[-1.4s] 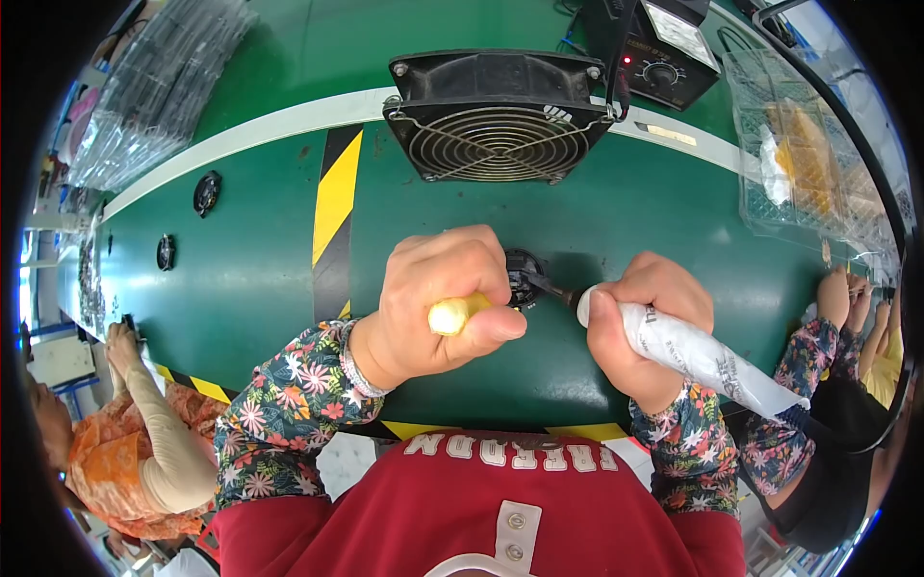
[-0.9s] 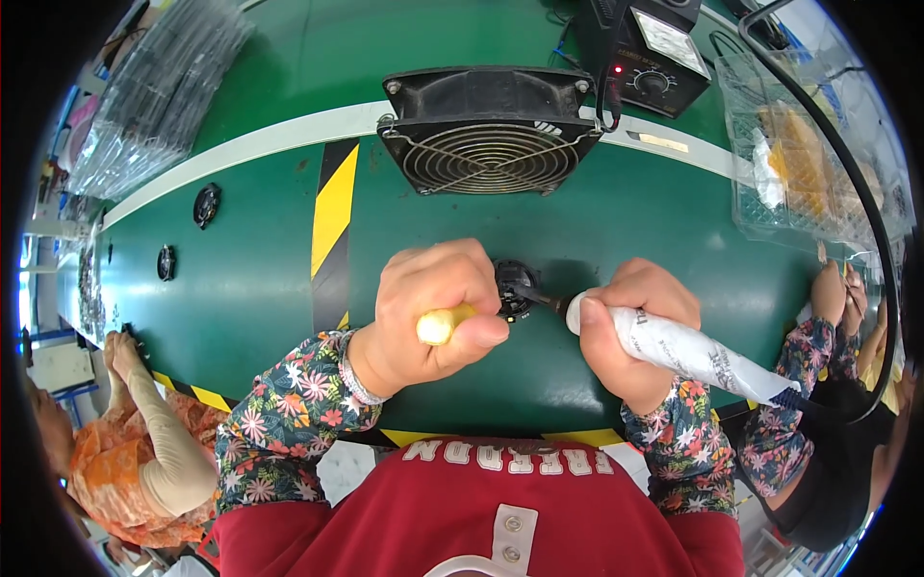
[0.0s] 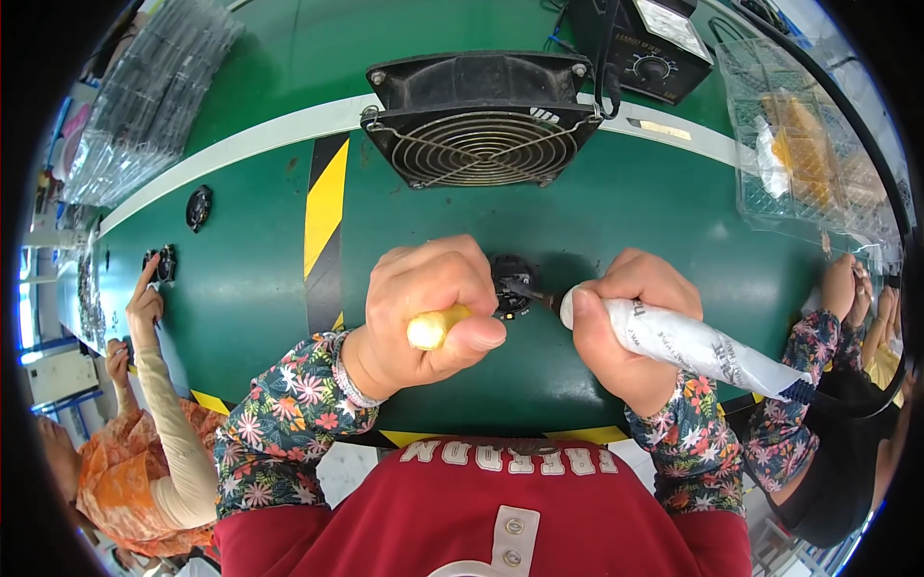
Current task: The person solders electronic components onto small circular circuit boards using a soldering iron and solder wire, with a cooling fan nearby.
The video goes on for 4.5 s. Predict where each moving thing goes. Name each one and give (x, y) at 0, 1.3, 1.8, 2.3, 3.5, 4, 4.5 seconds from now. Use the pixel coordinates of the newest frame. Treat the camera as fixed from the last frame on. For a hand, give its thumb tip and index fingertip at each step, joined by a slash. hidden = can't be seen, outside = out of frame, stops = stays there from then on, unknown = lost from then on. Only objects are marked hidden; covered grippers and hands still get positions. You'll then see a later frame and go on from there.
soldering iron with white wrapped handle: (664, 335) (670, 333) (681, 329) (676, 341) (670, 344) (666, 348) (643, 391)
yellow-handled pick tool: (432, 329) (438, 324) (453, 310) hidden (454, 296) (451, 298) (459, 298)
left hand: (518, 340)/(484, 307) (527, 332)/(485, 307) (545, 314)/(488, 304) unknown
right hand: (577, 295)/(604, 307) (588, 289)/(617, 305) (597, 293)/(622, 308) (591, 301)/(619, 313) (586, 303)/(611, 311) (587, 307)/(611, 311) (566, 334)/(588, 335)

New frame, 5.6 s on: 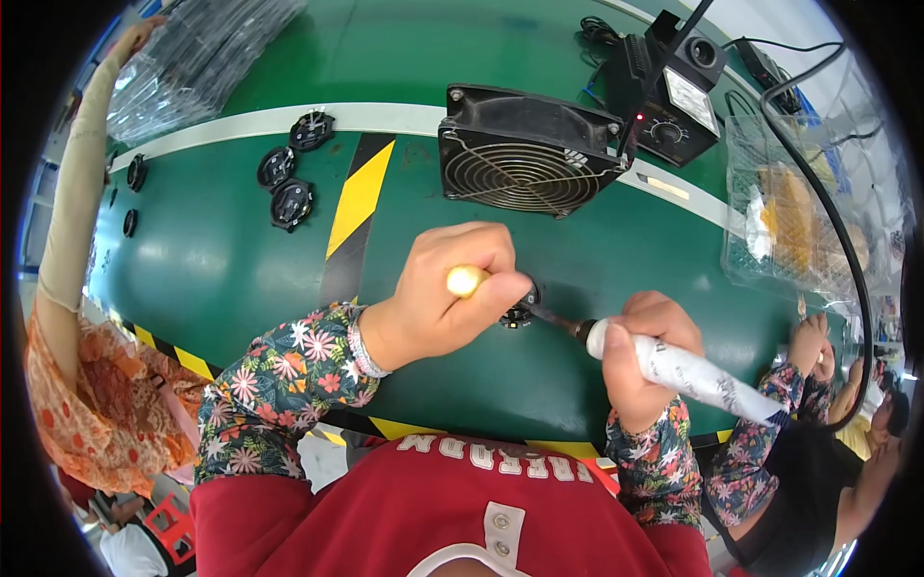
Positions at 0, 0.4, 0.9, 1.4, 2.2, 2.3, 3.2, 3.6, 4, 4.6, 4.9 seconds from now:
soldering iron with white wrapped handle: (671, 366) (690, 352) (688, 352) (670, 348) (660, 349) (660, 350) (625, 403) (667, 379) (684, 335) (685, 339) (690, 347)
yellow-handled pick tool: (463, 281) (441, 318) (445, 316) (445, 319) (489, 281) (490, 286) (495, 293) (488, 289) (460, 320) (444, 320) (444, 320)
left hand: (533, 286)/(498, 287) (486, 330)/(511, 305) (482, 324)/(502, 309) (495, 321)/(496, 300) (559, 311)/(518, 284) (559, 314)/(518, 286) (561, 317)/(518, 295) (562, 307)/(510, 294) (546, 336)/(506, 310) (481, 324)/(508, 308) (482, 324)/(507, 309)
right hand: (615, 326)/(630, 334) (636, 311)/(649, 318) (629, 311)/(644, 319) (596, 312)/(615, 321) (595, 318)/(612, 322) (595, 318)/(612, 322) (565, 348)/(583, 349) (606, 328)/(624, 332) (632, 295)/(644, 305) (632, 295)/(644, 307) (639, 299)/(653, 310)

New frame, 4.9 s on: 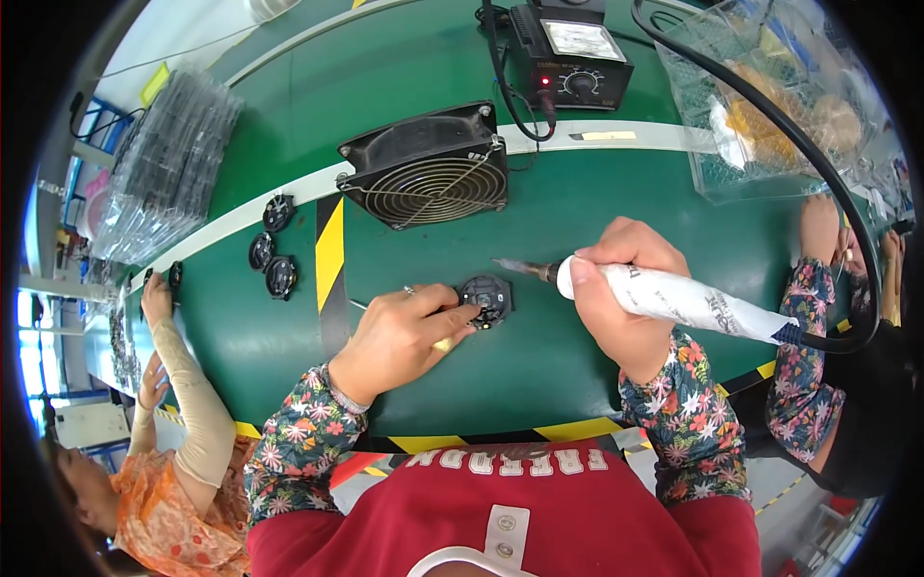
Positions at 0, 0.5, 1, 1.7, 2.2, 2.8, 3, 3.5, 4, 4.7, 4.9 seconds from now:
soldering iron with white wrapped handle: (655, 293) (662, 298) (682, 293) (634, 307) (628, 313) (614, 314) (612, 314) (607, 308) (600, 306) (580, 342) (581, 344)
yellow-handled pick tool: (429, 339) (431, 337) (547, 314) (326, 318) (415, 349) (397, 324) (400, 327) (393, 332) stops
round black circuit housing: (485, 299) (497, 296) (610, 295) (777, 293) hidden hidden hidden hidden hidden hidden hidden
round black circuit housing: (282, 276) (282, 276) (282, 276) (332, 277) (459, 305) stops
left hand: (467, 333)/(482, 313) (472, 331)/(480, 313) (614, 344)/(619, 328) (349, 298)/(339, 286) (458, 335)/(454, 310) (454, 353)/(433, 310) (443, 350)/(440, 311) (449, 339)/(430, 318) (448, 325)/(427, 316) (459, 322)/(427, 316) (458, 322)/(426, 316)
right hand: (580, 263)/(599, 268) (581, 263)/(598, 265) (652, 254)/(660, 257) (563, 281)/(581, 276) (554, 292)/(568, 293) (538, 297)/(551, 292) (532, 298)/(550, 297) (523, 294)/(543, 293) (523, 295)/(540, 292) (510, 314)/(531, 310) (511, 318)/(531, 313)

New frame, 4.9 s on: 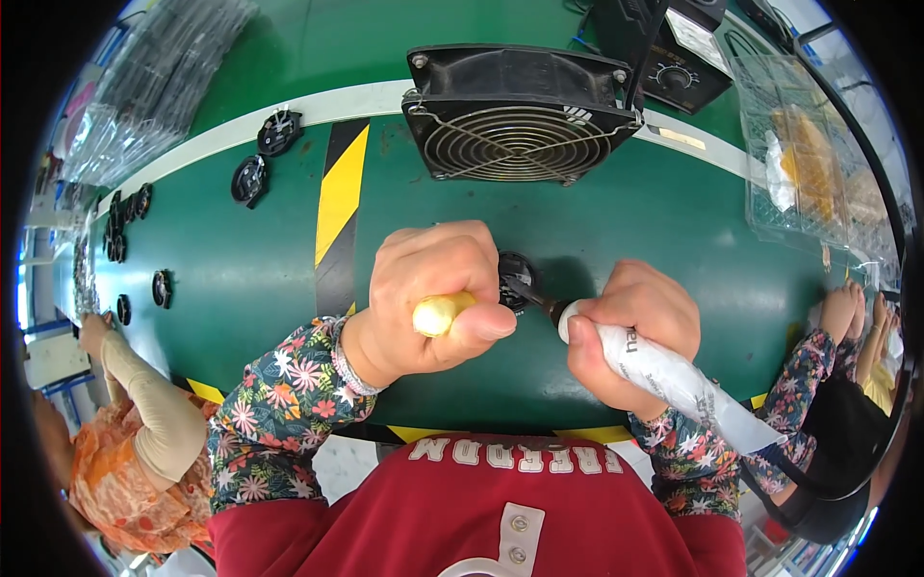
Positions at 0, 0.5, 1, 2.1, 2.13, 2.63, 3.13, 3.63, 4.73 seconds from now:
soldering iron with white wrapped handle: (653, 368) (655, 366) (682, 343) (680, 348) (680, 349) (678, 343) (685, 332) (679, 343) (670, 343)
yellow-handled pick tool: (437, 313) (442, 313) (460, 309) (462, 312) (461, 312) (460, 311) (459, 306) (459, 304) (450, 297)
left hand: (540, 329)/(478, 302) (526, 333)/(489, 298) (554, 325)/(489, 300) (558, 330)/(487, 303) (558, 332)/(486, 304) (558, 332)/(490, 305) (547, 329)/(495, 295) (546, 327)/(496, 295) (546, 305)/(486, 290)
right hand: (576, 320)/(604, 321) (582, 320)/(608, 317) (609, 302)/(626, 304) (600, 304)/(624, 308) (599, 303)/(624, 307) (599, 298)/(628, 306) (608, 297)/(630, 305) (602, 304)/(627, 310) (591, 309)/(615, 309)

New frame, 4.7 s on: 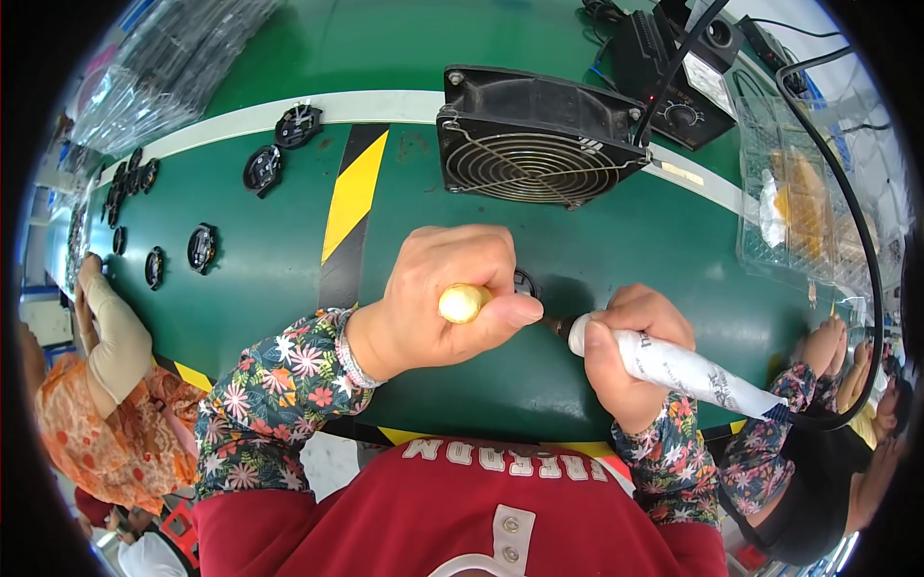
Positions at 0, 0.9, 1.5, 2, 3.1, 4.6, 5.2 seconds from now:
soldering iron with white wrapped handle: (660, 362) (640, 396) (658, 380) (672, 369) (701, 363) (683, 337) (673, 342)
yellow-handled pick tool: (462, 303) (464, 305) (421, 320) (445, 316) (300, 160) (430, 295) (458, 308)
round black circuit housing: (523, 286) (523, 286) (523, 286) (513, 295) (800, 348) (800, 348) hidden
round black circuit housing: (297, 125) (297, 125) (297, 125) (297, 125) (299, 121) (525, 282) (525, 282)
left hand: (552, 317)/(494, 300) (556, 318)/(492, 303) (513, 314)/(484, 290) (479, 319)/(499, 290) (338, 142)/(319, 129) (489, 321)/(486, 267) (528, 365)/(495, 294)
right hand: (589, 326)/(611, 328) (574, 347)/(598, 346) (597, 332)/(615, 339) (616, 319)/(635, 324) (653, 314)/(676, 314) (614, 288)/(634, 306) (598, 303)/(621, 308)

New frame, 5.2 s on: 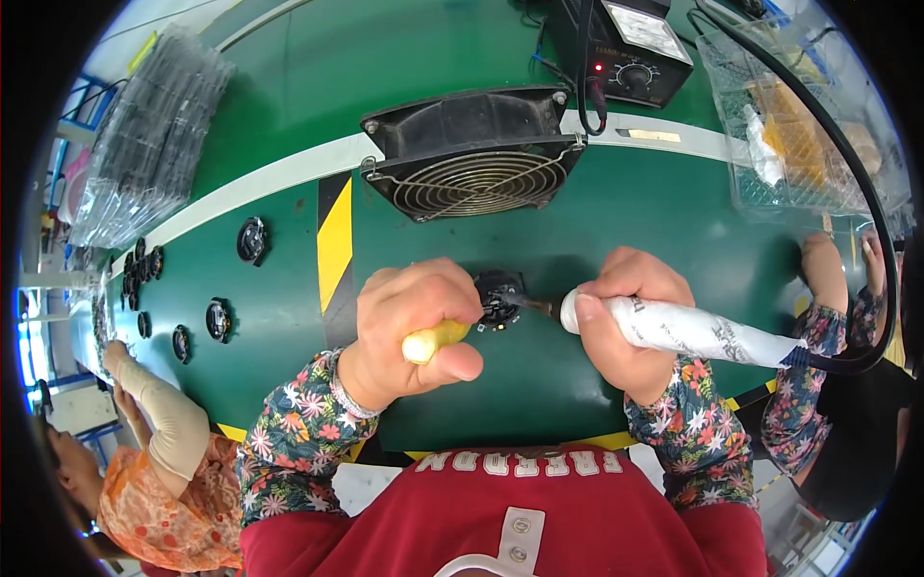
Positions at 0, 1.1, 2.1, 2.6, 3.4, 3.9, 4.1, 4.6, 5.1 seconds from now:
soldering iron with white wrapped handle: (664, 326) (650, 329) (643, 346) (658, 330) (657, 335) (659, 326) (663, 327) (668, 325) (665, 333)
yellow-handled pick tool: (430, 340) (427, 355) (431, 352) (434, 339) (446, 338) (461, 318) stops
left hand: (500, 383)/(469, 317) (484, 380)/(470, 327) (497, 369)/(475, 323) (501, 347)/(474, 318) (515, 341)/(478, 318) (529, 314)/(480, 309) stops
right hand: (577, 301)/(601, 302) (558, 301)/(589, 307) (558, 308)/(582, 313) (575, 297)/(597, 306) (569, 300)/(599, 313) (571, 293)/(601, 306) (579, 296)/(605, 308) stops

